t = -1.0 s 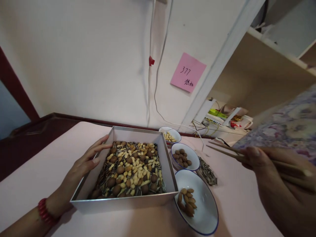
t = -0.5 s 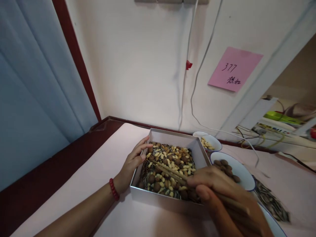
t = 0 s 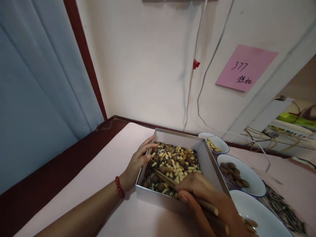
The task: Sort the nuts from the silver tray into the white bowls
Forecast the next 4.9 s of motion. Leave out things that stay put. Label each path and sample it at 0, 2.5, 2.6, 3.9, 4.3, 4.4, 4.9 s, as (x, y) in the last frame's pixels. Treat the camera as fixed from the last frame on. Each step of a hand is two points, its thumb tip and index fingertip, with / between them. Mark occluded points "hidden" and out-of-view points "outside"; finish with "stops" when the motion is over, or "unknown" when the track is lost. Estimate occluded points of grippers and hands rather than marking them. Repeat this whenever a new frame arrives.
wooden chopsticks: (185, 191) hidden (268, 183) (199, 186) (212, 188) (216, 189) (238, 192)

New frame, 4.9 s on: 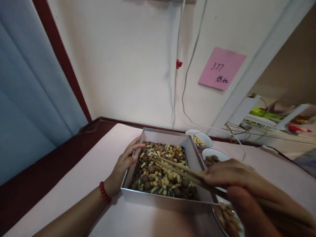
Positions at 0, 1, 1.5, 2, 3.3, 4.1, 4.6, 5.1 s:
wooden chopsticks: (210, 182) (173, 188) hidden hidden (170, 185) (176, 187) (191, 185) (208, 182)
right hand: (214, 186)/(199, 186) (172, 185)/(169, 199) unknown

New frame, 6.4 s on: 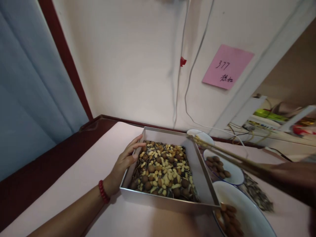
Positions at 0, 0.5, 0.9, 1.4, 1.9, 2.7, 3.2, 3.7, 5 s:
wooden chopsticks: hidden hidden hidden (167, 192) (165, 191) hidden hidden (194, 186) hidden

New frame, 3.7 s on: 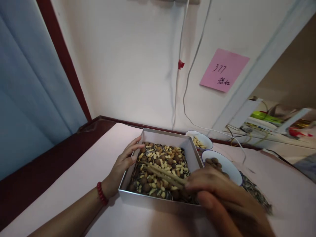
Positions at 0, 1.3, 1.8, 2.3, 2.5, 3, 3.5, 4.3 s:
wooden chopsticks: (193, 188) hidden hidden (213, 185) (176, 188) (166, 189) (174, 189) (169, 195)

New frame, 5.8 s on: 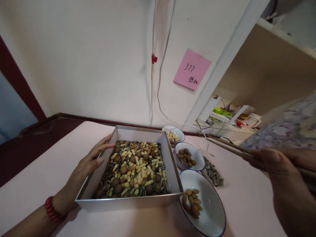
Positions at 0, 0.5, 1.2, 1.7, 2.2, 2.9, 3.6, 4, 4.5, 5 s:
wooden chopsticks: hidden (143, 183) (139, 187) hidden hidden (173, 177) (166, 177) (210, 163) (217, 146) (183, 168)
pale peeled peanut: hidden hidden hidden hidden hidden hidden (137, 159) (153, 143) hidden hidden

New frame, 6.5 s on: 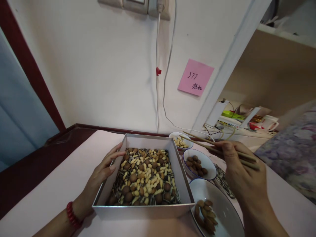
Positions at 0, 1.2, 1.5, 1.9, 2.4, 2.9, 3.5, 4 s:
wooden chopsticks: (221, 149) (208, 169) (231, 153) (225, 161) (193, 179) (197, 181) (231, 154) (227, 165)
pale peeled peanut: hidden (156, 165) (180, 134) hidden hidden hidden hidden hidden
right hand: (226, 142)/(217, 146) (210, 159)/(202, 168) (238, 144)/(225, 147) (231, 152)/(215, 156) (190, 168)/(192, 185) (193, 170)/(196, 190) (236, 148)/(224, 149) (230, 158)/(216, 158)

